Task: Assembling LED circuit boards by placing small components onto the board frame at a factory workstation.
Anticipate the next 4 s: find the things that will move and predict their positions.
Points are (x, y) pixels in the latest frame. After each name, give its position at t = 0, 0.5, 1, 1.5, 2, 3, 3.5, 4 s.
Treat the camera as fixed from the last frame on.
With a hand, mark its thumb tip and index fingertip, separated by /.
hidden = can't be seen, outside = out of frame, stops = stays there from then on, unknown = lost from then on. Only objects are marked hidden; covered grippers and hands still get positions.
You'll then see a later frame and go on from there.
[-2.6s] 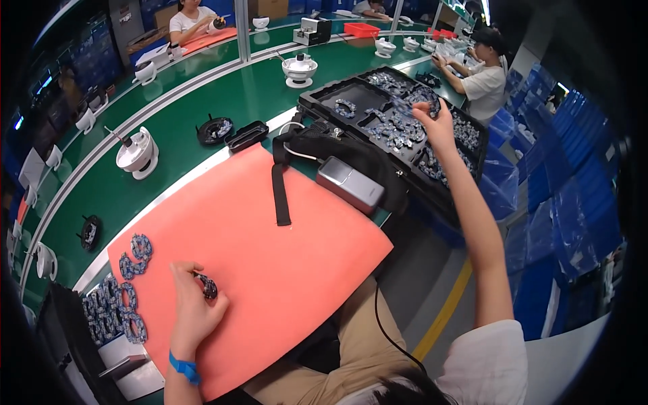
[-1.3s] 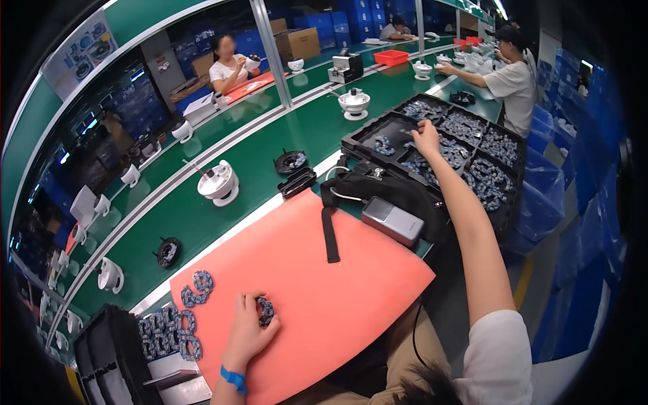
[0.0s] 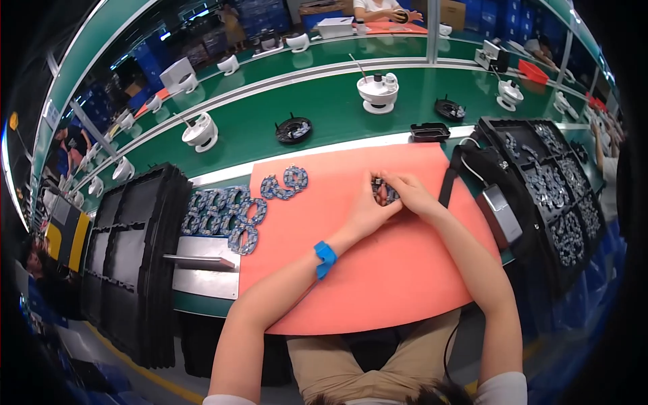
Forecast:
curved blue LED circuit board: (377, 189) (383, 182) (388, 182) (389, 182) (388, 178) (376, 166) stops
curved blue LED circuit board: (391, 191) (403, 185) (409, 185) (410, 185) (416, 179) hidden hidden hidden
left hand: (401, 200)/(385, 181) (382, 177)/(390, 185) (386, 177)/(396, 180) (385, 181)/(397, 181) (386, 178)/(394, 185) (376, 198)/(360, 169) (373, 201)/(357, 168) (379, 196)/(364, 163)
right hand: (383, 170)/(382, 194) (399, 155)/(392, 179) (402, 154)/(400, 177) (402, 153)/(404, 179) (413, 150)/(411, 171) (379, 189)/(375, 169) (371, 183)/(369, 164) (368, 173)/(367, 151)

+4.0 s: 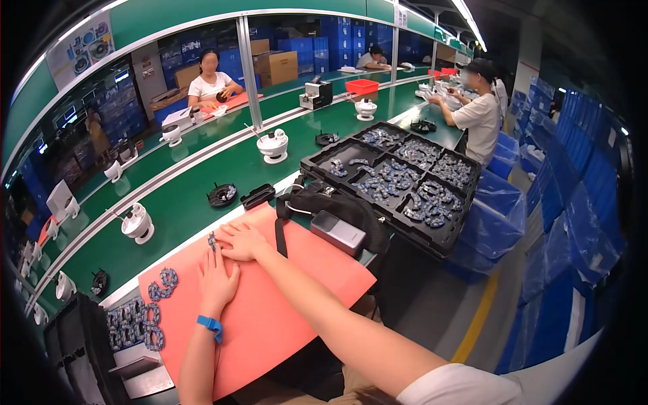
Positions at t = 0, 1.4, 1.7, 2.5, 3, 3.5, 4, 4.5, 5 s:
curved blue LED circuit board: (213, 241) (206, 236) (205, 237) (198, 241) (197, 242) (197, 243) (196, 244) (196, 242) (193, 236)
left hand: (237, 267)/(215, 246) (236, 271)/(224, 250) (243, 270)/(228, 248) unknown
right hand: (222, 252)/(216, 234) (218, 247)/(208, 241) (224, 246)/(219, 241) (223, 242)/(220, 239) (223, 241)/(219, 239) (225, 239)/(221, 237) (224, 240)/(220, 237) (224, 239)/(220, 237) (221, 231)/(217, 230)

